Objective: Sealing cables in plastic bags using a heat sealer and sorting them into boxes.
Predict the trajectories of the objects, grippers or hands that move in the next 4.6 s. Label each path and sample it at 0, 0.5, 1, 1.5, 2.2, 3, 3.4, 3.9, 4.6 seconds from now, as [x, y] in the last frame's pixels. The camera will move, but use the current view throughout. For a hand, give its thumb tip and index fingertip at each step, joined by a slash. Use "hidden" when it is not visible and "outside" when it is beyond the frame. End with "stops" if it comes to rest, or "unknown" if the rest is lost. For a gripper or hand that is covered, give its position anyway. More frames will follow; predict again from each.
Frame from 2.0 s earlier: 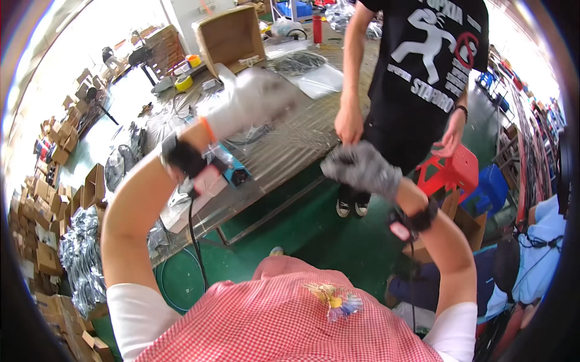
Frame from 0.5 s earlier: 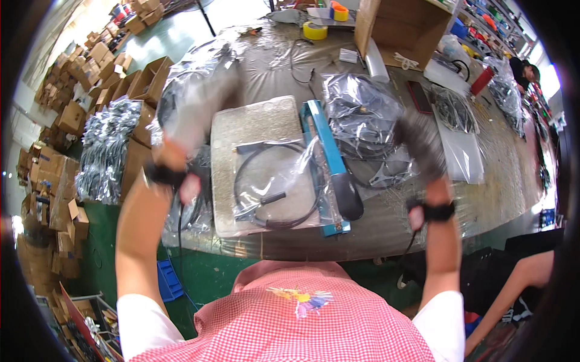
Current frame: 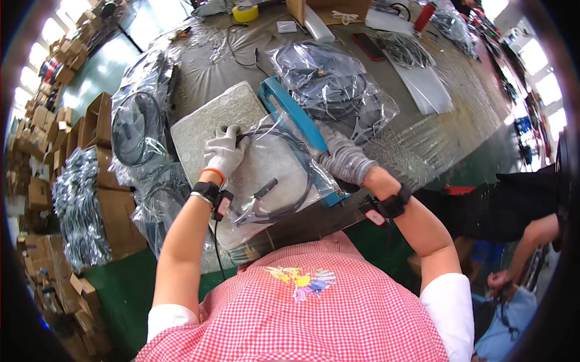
bagged coiled black cable: [274, 172] [268, 169] [260, 166] [236, 219] [167, 220] [167, 210] stops
bagged coiled black cable: [319, 80] [319, 80] [319, 80] [319, 80] [319, 80] [319, 80] [317, 72] outside [250, 176]
left hand: [247, 139]/[237, 127] [243, 130]/[238, 124] [236, 132]/[228, 130] [201, 211]/[201, 205] [174, 205]/[157, 187] [246, 144]/[239, 125] [253, 142]/[247, 123] [197, 10]/[196, 14] [250, 132]/[242, 135]
right hand: [311, 152]/[321, 126] [316, 157]/[325, 156] [310, 144]/[317, 142] [378, 199]/[372, 199] [351, 237]/[355, 237] [367, 76]/[362, 83] [341, 52]/[348, 56] outside [333, 187]/[334, 188]

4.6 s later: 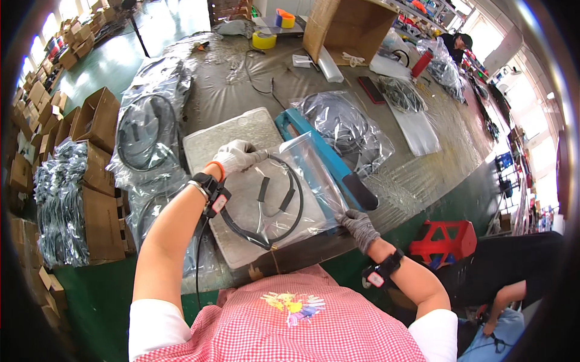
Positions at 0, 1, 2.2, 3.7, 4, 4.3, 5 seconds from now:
blue heat sealer: [324, 161] [308, 151] [310, 158] [321, 164] stops
bagged coiled black cable: [266, 199] [270, 188] [271, 190] [170, 231] [148, 224] [166, 221] [164, 234]
left hand: [264, 158]/[254, 160] [253, 148]/[251, 154] [262, 151]/[246, 156] [124, 234]/[128, 238] [125, 194]/[125, 186] [206, 224]/[210, 219] [192, 272]/[179, 268]
right hand: [335, 215]/[334, 216] [329, 200]/[329, 170] [329, 200]/[328, 180] [367, 223]/[367, 219] [377, 252]/[378, 248] [366, 251]/[366, 248] [379, 175]/[376, 175]

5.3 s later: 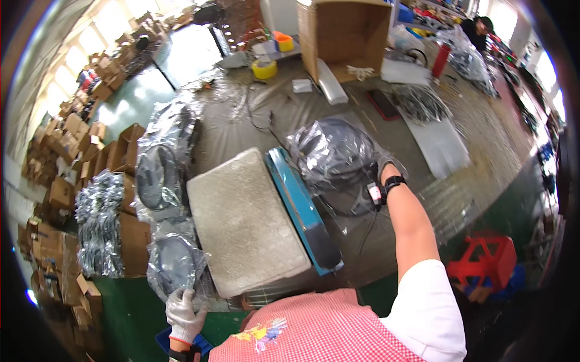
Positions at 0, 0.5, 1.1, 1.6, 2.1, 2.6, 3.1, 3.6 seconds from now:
blue heat sealer: [303, 208] [303, 208] [303, 208] [303, 208] [303, 208] [298, 199] stops
bagged coiled black cable: [333, 152] [309, 54] [183, 241] [247, 247] [261, 231] [261, 231] [268, 231] [272, 232]
left hand: [205, 308]/[191, 295] [243, 215]/[234, 196] [159, 197]/[175, 199] [272, 202]/[278, 201] [276, 183]/[274, 186] [282, 178]/[277, 183] [252, 198]/[244, 199] [249, 201]/[243, 200]
right hand: [373, 149]/[376, 156] [310, 27]/[296, 29] [306, 212]/[301, 200] [336, 257]/[338, 255] [322, 169]/[319, 172] [320, 241]/[319, 215] stops

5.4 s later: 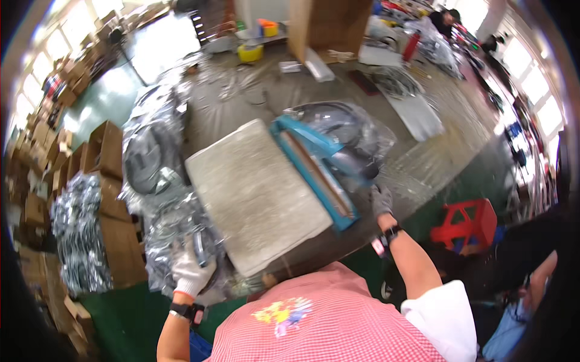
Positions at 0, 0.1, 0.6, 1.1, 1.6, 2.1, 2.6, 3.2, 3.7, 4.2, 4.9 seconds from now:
blue heat sealer: [317, 167] [317, 167] [317, 167] [317, 167] [317, 167] [317, 167] [317, 167] [305, 154] [307, 152] [314, 149] [324, 164]
bagged coiled black cable: [181, 243] [186, 233] [177, 223] [177, 223] [177, 223] [177, 223] [177, 223] [177, 223] [177, 223] [177, 223] hidden
bagged coiled black cable: [333, 129] [333, 129] [335, 124] outside [266, 189] [283, 207] [283, 194] [284, 194] [282, 194] [277, 194] [197, 214]
left hand: [211, 259]/[187, 233] [209, 256]/[186, 231] [60, 231]/[53, 222] [202, 69]/[196, 57] [224, 110]/[234, 126] [291, 156]/[294, 157] [280, 142]/[274, 154] [280, 140]/[271, 151] [288, 147]/[272, 152] [285, 142]/[270, 152] [164, 199]/[162, 202]
right hand: [374, 186]/[376, 184] [376, 163]/[375, 163] [357, 115]/[362, 113] outside [370, 169]/[351, 167] [345, 185]/[348, 172] [331, 133]/[327, 136] [335, 198]/[333, 176] [335, 195]/[332, 174] [331, 196]/[327, 174] [375, 216]/[379, 208]

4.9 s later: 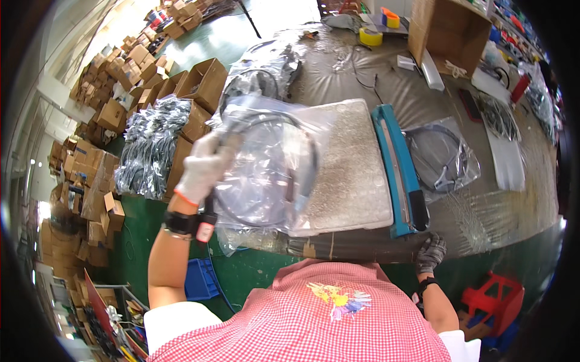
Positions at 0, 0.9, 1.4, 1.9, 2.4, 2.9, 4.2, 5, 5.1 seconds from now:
blue heat sealer: [399, 167] [399, 167] [399, 167] [399, 167] [399, 167] [399, 167] [392, 153] [397, 164] [409, 162]
bagged coiled black cable: [266, 167] [241, 182] [262, 167] [237, 168] stops
bagged coiled black cable: [437, 158] [437, 158] [431, 157] [456, 44] [341, 169] [349, 196] [357, 180] [351, 182] [356, 183]
left hand: [240, 140]/[237, 144] [261, 210]/[256, 184] [279, 198]/[274, 173] [371, 95]/[356, 71] [314, 84]/[325, 98] [376, 152]/[372, 155] [365, 134]/[360, 135] [357, 142]/[349, 135] [355, 141]/[345, 136]
right hand: [427, 241]/[433, 234] [442, 210]/[448, 209] [460, 151]/[461, 155] [489, 22]/[480, 17] [452, 149]/[455, 148] [406, 192]/[411, 187] [403, 194]/[407, 176] [413, 195]/[412, 196] [433, 215]/[429, 214]

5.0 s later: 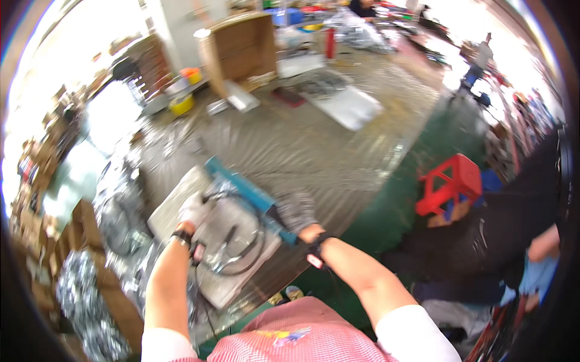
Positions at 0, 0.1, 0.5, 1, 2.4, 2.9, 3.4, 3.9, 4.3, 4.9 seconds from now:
blue heat sealer: [249, 195] [258, 185] [258, 185] [258, 185] [258, 185] [258, 185] hidden hidden hidden hidden
bagged coiled black cable: [232, 233] [234, 232] [191, 268] [176, 293] [150, 307] [105, 265] [89, 230] [85, 223] [77, 228] [90, 226]
stack of bagged cables: [140, 280] [140, 280] [140, 280] [180, 297] [153, 307] [108, 266] [91, 231] [86, 223] [79, 230] [91, 227]
left hand: [211, 203]/[203, 201] [206, 204]/[198, 206] [145, 267]/[152, 270] [154, 301]/[149, 301] [138, 317]/[147, 318] [109, 290]/[111, 286] [86, 248]/[83, 243] [78, 235]/[82, 234] [71, 237]/[74, 238] [84, 230]/[85, 232]
right hand: [281, 205]/[282, 206] [311, 203]/[309, 204] [219, 247]/[226, 226] [171, 260]/[180, 243] [152, 286]/[167, 292] [95, 240]/[105, 246] [91, 210]/[100, 218] [87, 207]/[93, 212] [82, 216]/[85, 217] [95, 220]/[97, 221]

